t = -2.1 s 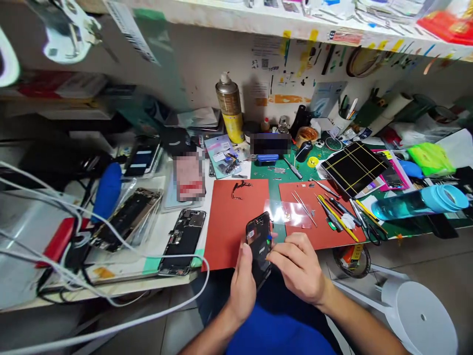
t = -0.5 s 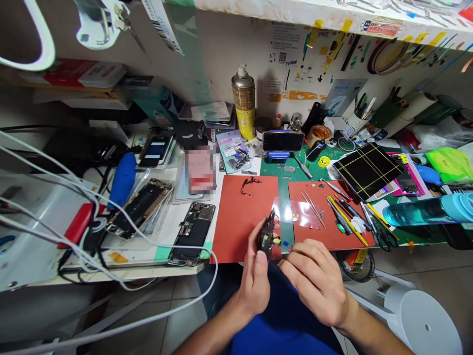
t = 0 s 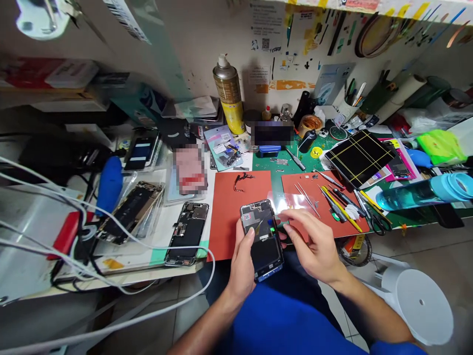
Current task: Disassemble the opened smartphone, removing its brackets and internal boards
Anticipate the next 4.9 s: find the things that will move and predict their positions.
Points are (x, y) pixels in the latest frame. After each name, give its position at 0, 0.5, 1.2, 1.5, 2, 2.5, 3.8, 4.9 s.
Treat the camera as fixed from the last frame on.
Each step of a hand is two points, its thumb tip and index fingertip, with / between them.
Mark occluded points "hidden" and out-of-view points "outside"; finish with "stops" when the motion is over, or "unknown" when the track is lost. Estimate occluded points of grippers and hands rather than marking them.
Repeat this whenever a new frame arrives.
left hand: (250, 225)/(248, 208) (254, 229)/(252, 209) (260, 227)/(265, 223) (263, 227)/(268, 231) (266, 233)/(267, 237) (249, 223)/(239, 202) (243, 220)/(276, 220) (238, 222)/(268, 218)
right hand: (289, 230)/(278, 219) (283, 227)/(277, 222) (281, 225)/(276, 224) (281, 223)/(276, 221) (286, 231)/(274, 221) (283, 243)/(273, 239) (286, 250)/(278, 248) (284, 248)/(277, 253)

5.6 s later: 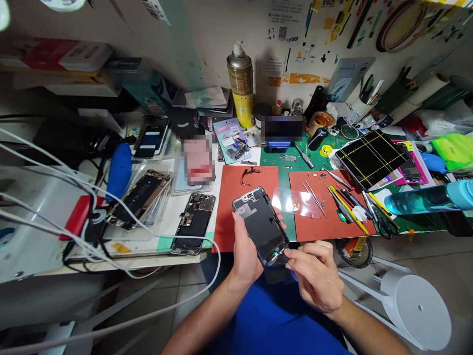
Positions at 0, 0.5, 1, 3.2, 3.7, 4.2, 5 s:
phone screen assembly: (260, 226) (253, 222) (240, 229) hidden (266, 222) (261, 232) (262, 237)
clear protective film with colored tabs: (277, 267) (272, 292) (350, 229) hidden hidden hidden hidden
left hand: (235, 211)/(273, 210) (225, 211)/(265, 207) (211, 218)/(248, 212) unknown
right hand: (297, 263)/(287, 265) (290, 294)/(284, 291) (341, 212)/(338, 212) (444, 98)/(434, 103) (296, 256)/(279, 244) (284, 249)/(274, 252) (276, 235)/(274, 240)

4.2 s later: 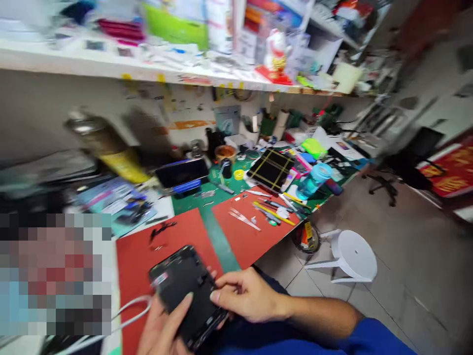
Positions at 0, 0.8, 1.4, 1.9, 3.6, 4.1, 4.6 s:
phone screen assembly: (188, 294) (172, 311) (158, 317) (120, 333) (11, 180) (33, 184) (18, 186)
opened smartphone body: outside outside outside outside outside outside (85, 354)
left hand: (202, 288)/(186, 268) (197, 300)/(188, 273) (144, 311)/(181, 268) (131, 318)/(110, 288) unknown
right hand: (213, 297)/(214, 305) (205, 285)/(211, 291) (197, 299)/(200, 283) (165, 343)/(168, 297) (38, 179)/(44, 162) (52, 179)/(61, 169) unknown

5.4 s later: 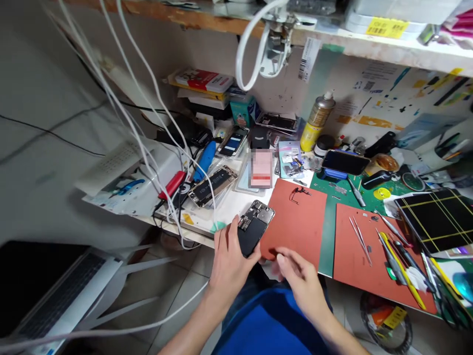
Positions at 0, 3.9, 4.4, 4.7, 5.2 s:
opened smartphone body: (253, 227) (310, 239) stops
small yellow sticker: hidden outside (366, 194) (319, 216) (313, 212)
right hand: (280, 259)/(272, 257) outside (354, 214)/(354, 223) (328, 219)/(329, 226) (319, 214)/(320, 221)

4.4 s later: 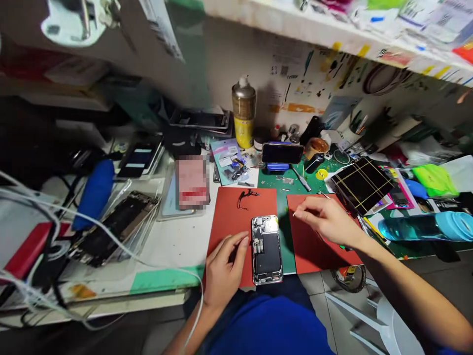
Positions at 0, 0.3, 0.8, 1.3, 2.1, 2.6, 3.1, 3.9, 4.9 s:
small yellow sticker: (303, 189) (269, 221) (263, 218) (265, 219) stops
left hand: (245, 241)/(248, 235) (249, 229)/(254, 225) (251, 230)/(256, 225) (250, 231)/(255, 226) (261, 236)/(265, 217) (262, 237)/(265, 218) (260, 237)/(265, 218) (234, 275)/(236, 270) (247, 263)/(249, 252)
right hand: (297, 211)/(300, 219) (279, 220)/(281, 228) (270, 217)/(272, 225) (275, 217)/(275, 223) (275, 216)/(276, 223) (279, 210)/(283, 220) (273, 217)/(281, 221) (250, 282)/(273, 251) (318, 259)/(310, 248)

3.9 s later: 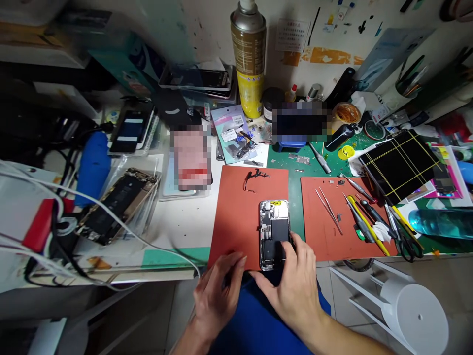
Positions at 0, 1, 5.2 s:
opened smartphone body: (275, 235) (277, 247) (277, 247)
left hand: (239, 262)/(241, 257) (253, 249)/(255, 240) (227, 298)/(231, 266)
right hand: (256, 268)/(282, 239) (333, 251)/(325, 241) unknown

